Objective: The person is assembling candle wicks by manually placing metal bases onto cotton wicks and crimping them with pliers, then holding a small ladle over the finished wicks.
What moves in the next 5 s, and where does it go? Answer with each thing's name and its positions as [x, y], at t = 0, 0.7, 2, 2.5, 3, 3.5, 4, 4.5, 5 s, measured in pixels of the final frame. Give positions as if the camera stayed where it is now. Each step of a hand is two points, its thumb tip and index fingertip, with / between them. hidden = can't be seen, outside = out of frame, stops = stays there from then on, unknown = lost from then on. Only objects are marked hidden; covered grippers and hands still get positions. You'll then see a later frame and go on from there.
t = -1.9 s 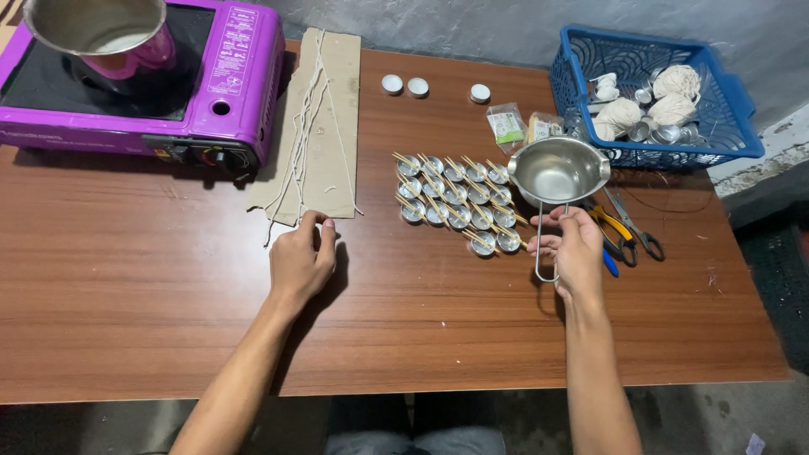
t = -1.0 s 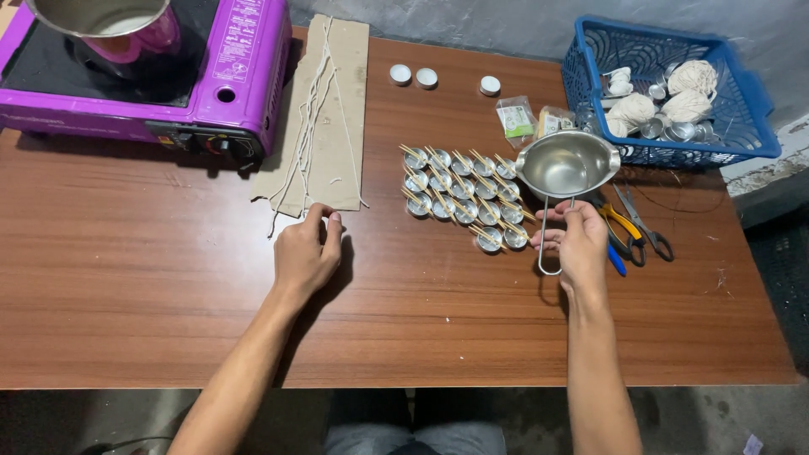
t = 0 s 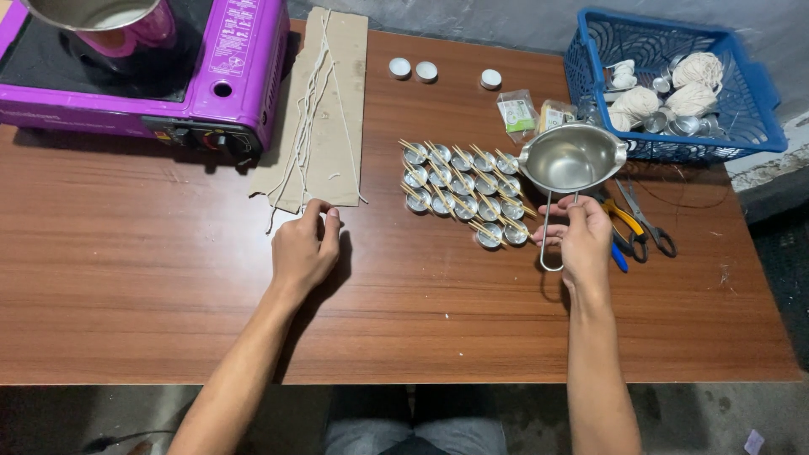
small steel pouring ladle: [573, 161] [571, 161] [556, 153] [554, 149] [556, 149] [555, 148] [554, 148] [539, 141] [528, 138]
right hand: [572, 207]/[564, 204] [572, 209]/[563, 206] [549, 203]/[553, 199] [549, 197]/[550, 193] [550, 197]/[550, 193] [551, 196]/[549, 194] [557, 194]/[554, 192] [540, 191]/[539, 187] [529, 187]/[527, 184]

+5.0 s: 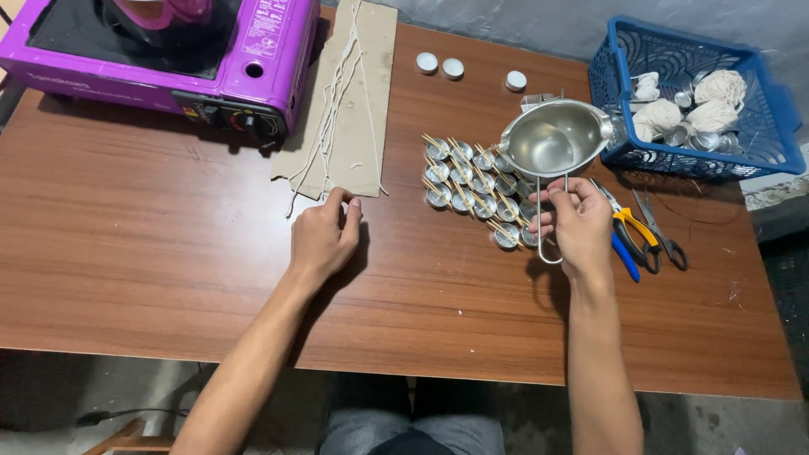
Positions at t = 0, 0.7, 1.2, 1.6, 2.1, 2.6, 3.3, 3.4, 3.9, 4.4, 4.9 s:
small steel pouring ladle: [556, 142] [561, 142] [556, 140] [541, 130] [535, 127] [534, 126] [533, 126] [533, 126] [534, 127] [533, 128] [522, 124]
right hand: [553, 191]/[551, 188] [558, 192]/[554, 187] [559, 187]/[556, 185] [541, 181]/[541, 176] [534, 177]/[533, 173] stops

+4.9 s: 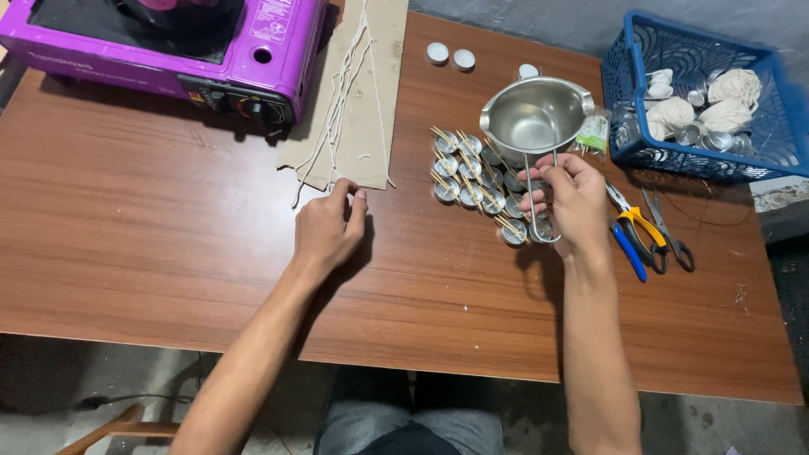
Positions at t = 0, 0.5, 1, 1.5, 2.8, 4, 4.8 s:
small steel pouring ladle: [536, 119] [520, 118] [518, 117] [520, 118] [547, 141] [606, 179] [609, 178]
right hand: [542, 169]/[540, 166] [524, 171]/[521, 167] [521, 170]/[517, 166] [522, 169]/[518, 166] [564, 192]/[559, 190] [609, 233]/[610, 231] [606, 231]/[605, 229]

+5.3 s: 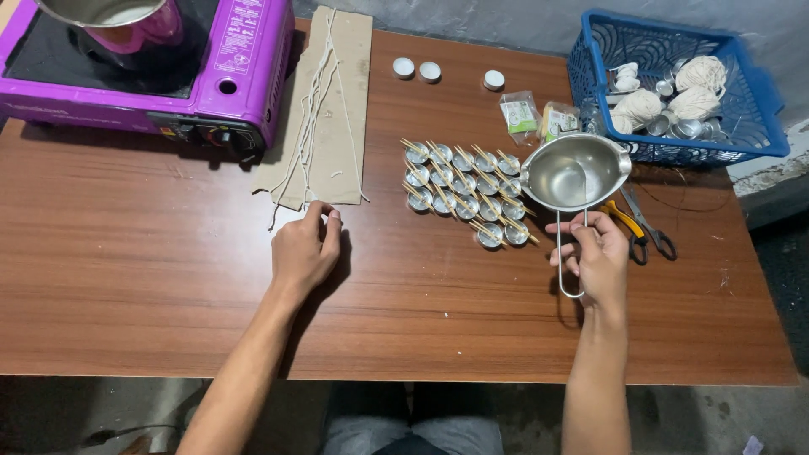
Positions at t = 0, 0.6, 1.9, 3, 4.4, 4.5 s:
small steel pouring ladle: [574, 174] [576, 174] [577, 173] [574, 170] [556, 163] [558, 163]
right hand: [575, 227]/[574, 225] [574, 228]/[575, 225] [575, 228]/[574, 225] [567, 227]/[574, 222] [550, 226]/[557, 216] [549, 225]/[557, 215]

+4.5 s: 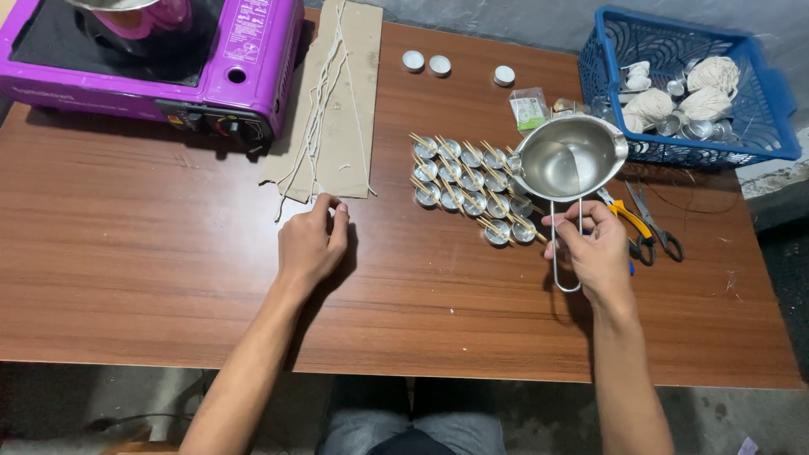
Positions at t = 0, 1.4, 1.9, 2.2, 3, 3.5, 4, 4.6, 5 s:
small steel pouring ladle: [568, 162] [568, 162] [567, 163] [567, 163] [557, 152] [541, 156] stops
right hand: [557, 224]/[565, 214] [561, 222]/[567, 216] [561, 223]/[567, 217] [558, 221]/[565, 214] [546, 217]/[558, 207] [532, 222]/[542, 211] stops

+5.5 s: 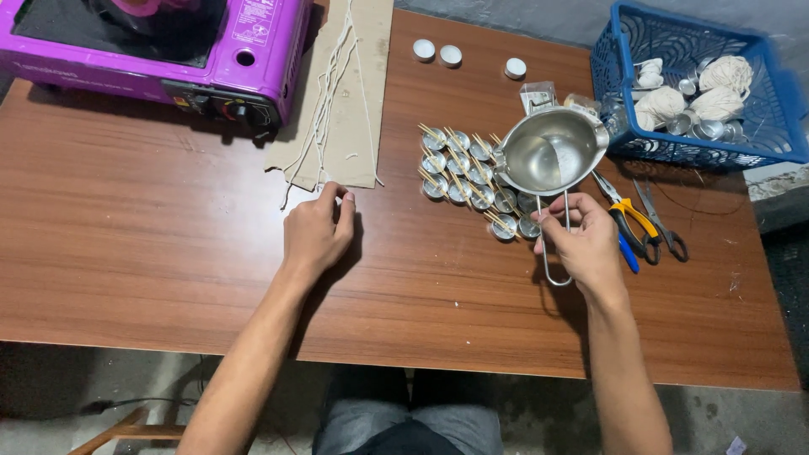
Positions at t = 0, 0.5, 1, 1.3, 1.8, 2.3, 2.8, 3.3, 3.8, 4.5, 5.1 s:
small steel pouring ladle: [551, 153] [551, 154] [532, 142] [521, 140] [520, 140] [519, 140] [518, 140] [498, 135] stops
right hand: [539, 220]/[548, 210] [541, 218]/[550, 208] [523, 208]/[533, 199] [513, 204]/[522, 195] [510, 204]/[519, 195] [509, 204]/[519, 195] [509, 205]/[518, 196] [492, 203]/[500, 193] stops

